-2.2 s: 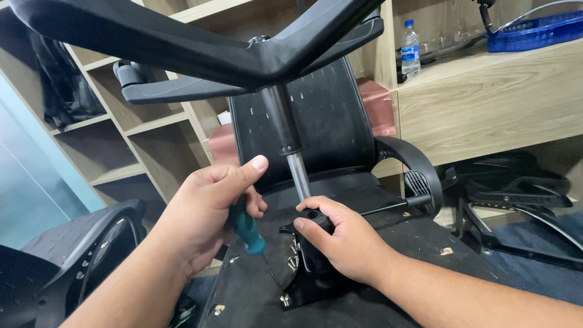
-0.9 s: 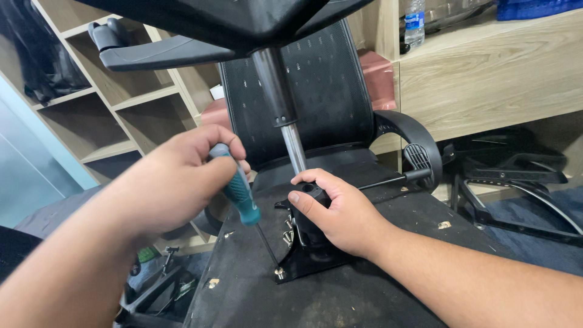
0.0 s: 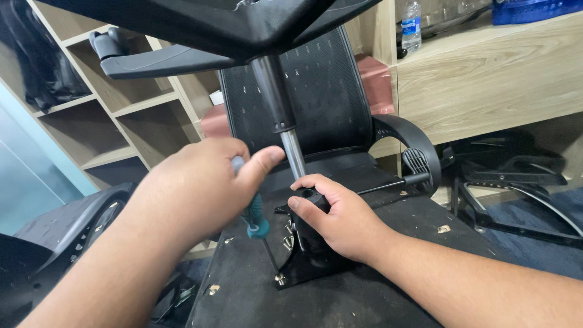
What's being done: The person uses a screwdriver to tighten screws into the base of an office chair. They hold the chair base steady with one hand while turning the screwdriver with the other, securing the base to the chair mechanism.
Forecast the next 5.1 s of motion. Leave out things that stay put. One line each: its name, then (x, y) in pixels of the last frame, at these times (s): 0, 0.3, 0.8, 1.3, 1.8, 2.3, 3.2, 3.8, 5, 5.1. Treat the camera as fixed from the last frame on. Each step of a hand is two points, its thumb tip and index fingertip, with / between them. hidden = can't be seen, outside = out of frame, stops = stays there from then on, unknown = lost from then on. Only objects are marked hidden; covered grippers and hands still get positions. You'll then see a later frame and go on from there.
left hand: (266, 156)/(238, 186) (260, 168)/(238, 168) (253, 174)/(258, 168) (258, 158)/(231, 183) (240, 190)/(250, 177) (266, 153)/(250, 163) (275, 161)/(272, 171) (263, 184)/(271, 174) (252, 144)/(269, 164) (266, 145)/(277, 166)

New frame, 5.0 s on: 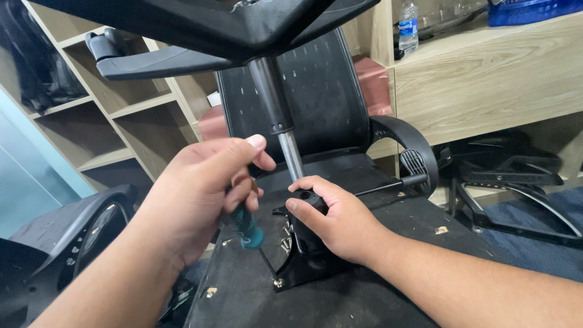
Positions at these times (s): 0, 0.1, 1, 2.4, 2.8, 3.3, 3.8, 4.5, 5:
teal and grey screwdriver: (249, 231) (251, 229) (256, 218) (242, 227) (244, 229) (247, 225) (254, 234) (244, 234) (241, 230)
left hand: (248, 146)/(266, 165) (262, 147)/(274, 167) (255, 178)/(245, 157) (241, 183)/(264, 167) (252, 167)/(246, 175) (245, 198)/(252, 182) (270, 164)/(269, 191) (257, 171)/(271, 167) (251, 177)/(241, 179)

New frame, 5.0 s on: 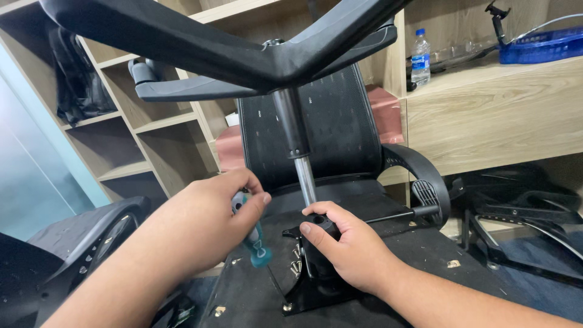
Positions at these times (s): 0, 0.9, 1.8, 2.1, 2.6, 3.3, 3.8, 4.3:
teal and grey screwdriver: (258, 250) (261, 253) (252, 249) (258, 251) (258, 257) (269, 257) (266, 245) (266, 249)
left hand: (270, 199)/(260, 200) (276, 201)/(260, 199) (256, 196)/(238, 208) (261, 207)/(274, 198) (272, 198)/(249, 208) (292, 188)/(296, 197) (268, 202)/(268, 194) (279, 189)/(274, 205)

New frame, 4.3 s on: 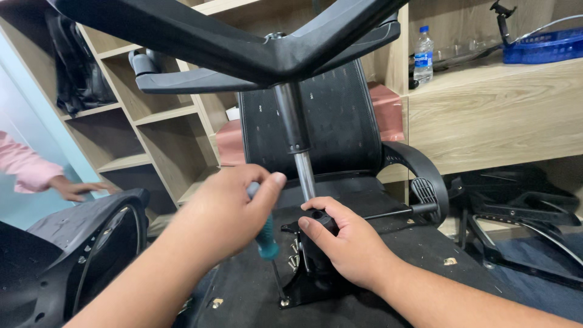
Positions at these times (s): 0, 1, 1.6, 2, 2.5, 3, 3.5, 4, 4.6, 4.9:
teal and grey screwdriver: (266, 242) (264, 244) (273, 237) (295, 222) (329, 260) (363, 300) (405, 213) (271, 232) (265, 232) (261, 231)
left hand: (280, 182)/(275, 198) (285, 170)/(281, 194) (275, 202)/(277, 182) (292, 167)/(290, 152) (536, 252)/(556, 244) outside/(548, 303) (404, 249)/(413, 206) (260, 192)/(251, 171) (256, 196)/(247, 174) (257, 197)/(246, 172)
right hand: (303, 226)/(302, 213) (302, 223)/(303, 209) (303, 225)/(302, 213) (302, 228)/(296, 222) (300, 218)/(305, 222) (298, 219)/(301, 221) (328, 203)/(311, 218) (298, 222)/(300, 222) stops

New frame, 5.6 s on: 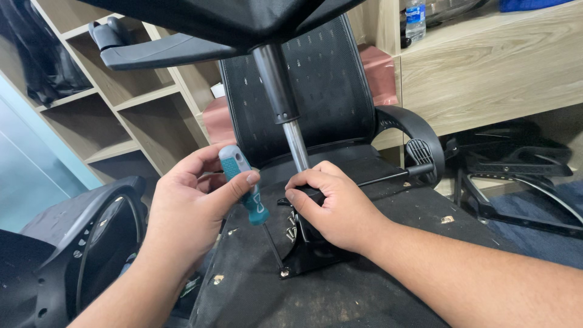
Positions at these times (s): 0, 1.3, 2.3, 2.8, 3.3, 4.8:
teal and grey screwdriver: (256, 210) (253, 217) (257, 209) (265, 211) (292, 202) (292, 202)
left hand: (252, 179)/(241, 153) (245, 131)/(241, 168) (266, 174)/(251, 166) (274, 173)/(265, 159) (296, 211)/(299, 173) unknown
right hand: (289, 198)/(289, 193) (289, 201)/(288, 196) (290, 197)/(290, 193) (291, 197)/(289, 193) (283, 184)/(285, 177) (282, 185)/(287, 183)

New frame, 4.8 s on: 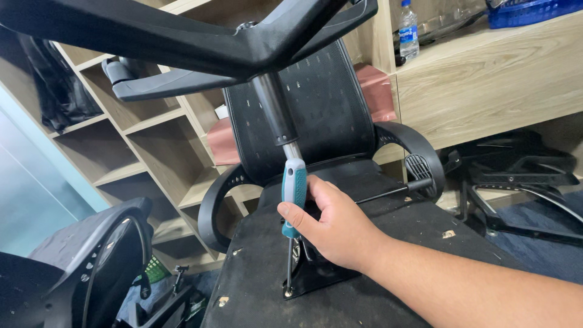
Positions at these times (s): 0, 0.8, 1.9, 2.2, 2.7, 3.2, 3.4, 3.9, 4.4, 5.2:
teal and grey screwdriver: (291, 223) (275, 231) (260, 236) (265, 234) (265, 235) (270, 237) (271, 237) (261, 240) (262, 239) (257, 251)
right hand: (281, 208)/(287, 204) (261, 225)/(266, 207) (222, 199)/(221, 193) (227, 196)/(227, 194) (225, 200)/(244, 196) (223, 202)/(266, 197) (227, 202)/(265, 202) (225, 210)/(225, 202) (224, 212)/(236, 204) (207, 216)/(230, 196)

